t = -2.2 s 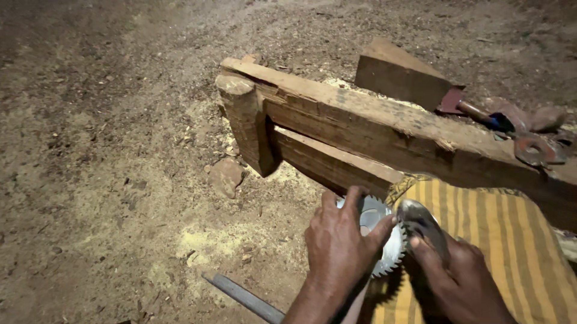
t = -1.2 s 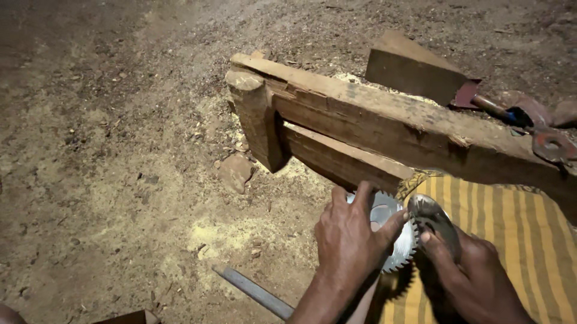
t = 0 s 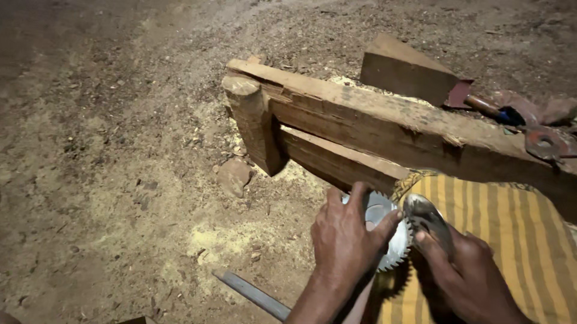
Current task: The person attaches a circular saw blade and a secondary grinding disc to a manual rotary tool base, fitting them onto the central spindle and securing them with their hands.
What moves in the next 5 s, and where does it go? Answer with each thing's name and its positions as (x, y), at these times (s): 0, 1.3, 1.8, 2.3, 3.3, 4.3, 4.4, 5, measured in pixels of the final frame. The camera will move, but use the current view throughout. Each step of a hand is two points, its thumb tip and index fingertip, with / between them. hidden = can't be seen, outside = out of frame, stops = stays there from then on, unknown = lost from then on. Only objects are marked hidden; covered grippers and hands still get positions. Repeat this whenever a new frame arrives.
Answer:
dark round grinding disc: (428, 228) (436, 230) (435, 230) (439, 229) (442, 224) stops
left hand: (401, 220)/(365, 194) (402, 219)/(364, 190) (402, 219)/(364, 189) (404, 217)/(369, 187) stops
right hand: (427, 243)/(427, 240) (431, 243)/(428, 225) (429, 241)/(428, 230) (430, 238)/(424, 218) (432, 236)/(429, 222) stops

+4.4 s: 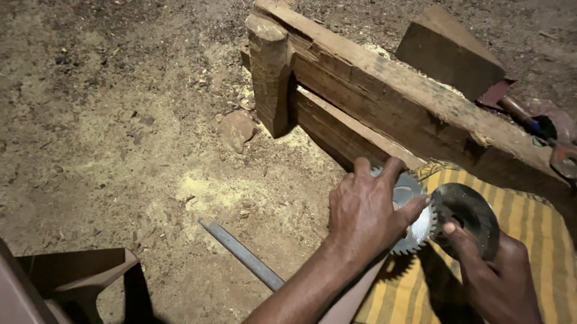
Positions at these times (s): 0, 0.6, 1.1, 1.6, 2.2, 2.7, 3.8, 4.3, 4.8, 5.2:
dark round grinding disc: (464, 222) (464, 223) (463, 220) (471, 233) (469, 230) (464, 228) (465, 225) (467, 229) (459, 219) (466, 231)
right hand: (455, 234)/(449, 220) (455, 236)/(451, 221) (454, 234)/(454, 211) (454, 232)/(452, 210) (454, 234)/(451, 215) (453, 236)/(447, 218) (452, 230)/(450, 208) stops

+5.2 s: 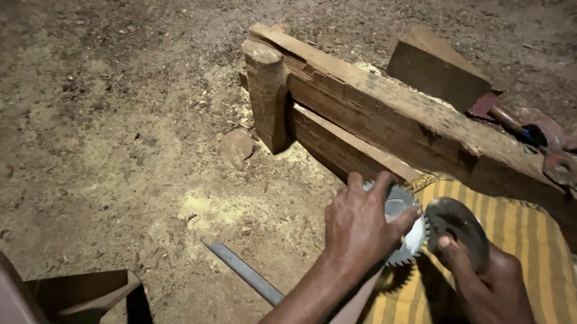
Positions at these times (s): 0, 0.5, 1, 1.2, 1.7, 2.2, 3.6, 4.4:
dark round grinding disc: (456, 236) (449, 225) (454, 229) (457, 234) (449, 225) (450, 228) (457, 236) (448, 225)

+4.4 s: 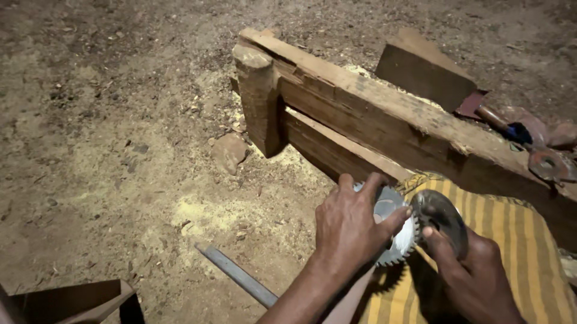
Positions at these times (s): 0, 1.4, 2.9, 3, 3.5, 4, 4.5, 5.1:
dark round grinding disc: (439, 226) (444, 235) (430, 226) (428, 225) (423, 223) (425, 217) (431, 217) (436, 218)
left hand: (407, 215)/(379, 184) (413, 231)/(389, 190) (412, 223)/(387, 191) (414, 223)/(386, 192) (408, 225)/(377, 193) (412, 221)/(381, 186) (410, 219)/(376, 180) (409, 213)/(378, 179)
right hand: (432, 235)/(429, 224) (436, 248)/(436, 225) (421, 234)/(427, 213) (420, 232)/(426, 214) (418, 230)/(422, 207) (418, 226)/(423, 211) (427, 226)/(430, 210) (425, 229)/(429, 225)

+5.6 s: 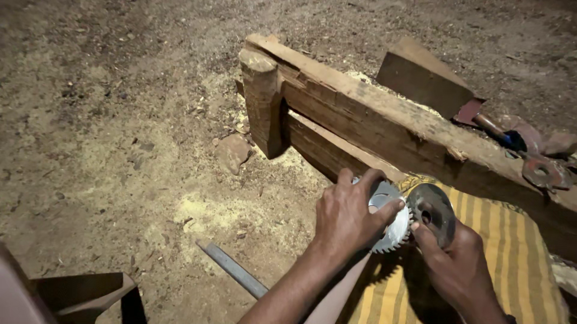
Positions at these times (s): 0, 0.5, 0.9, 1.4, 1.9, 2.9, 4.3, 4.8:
dark round grinding disc: (431, 216) (433, 217) (437, 219) (437, 222) (436, 219) (440, 221) (432, 220) (436, 228)
right hand: (418, 228)/(419, 213) (420, 227)/(418, 217) (425, 229)/(422, 218) (423, 227)/(417, 218) (424, 229)/(422, 219) (428, 233)/(424, 223) (422, 232)/(424, 228) (423, 234)/(424, 231)

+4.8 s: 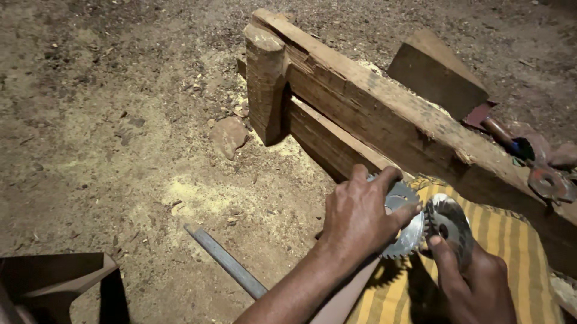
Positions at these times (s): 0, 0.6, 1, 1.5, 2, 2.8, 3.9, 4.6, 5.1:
dark round grinding disc: (448, 231) (447, 230) (442, 221) (448, 230) (446, 229) (435, 222) (436, 228) stops
left hand: (416, 208)/(396, 170) (415, 209)/(393, 172) (413, 209)/(392, 169) (413, 209)/(393, 172) (414, 210)/(392, 171) (412, 211)/(389, 176) (411, 212)/(384, 177) stops

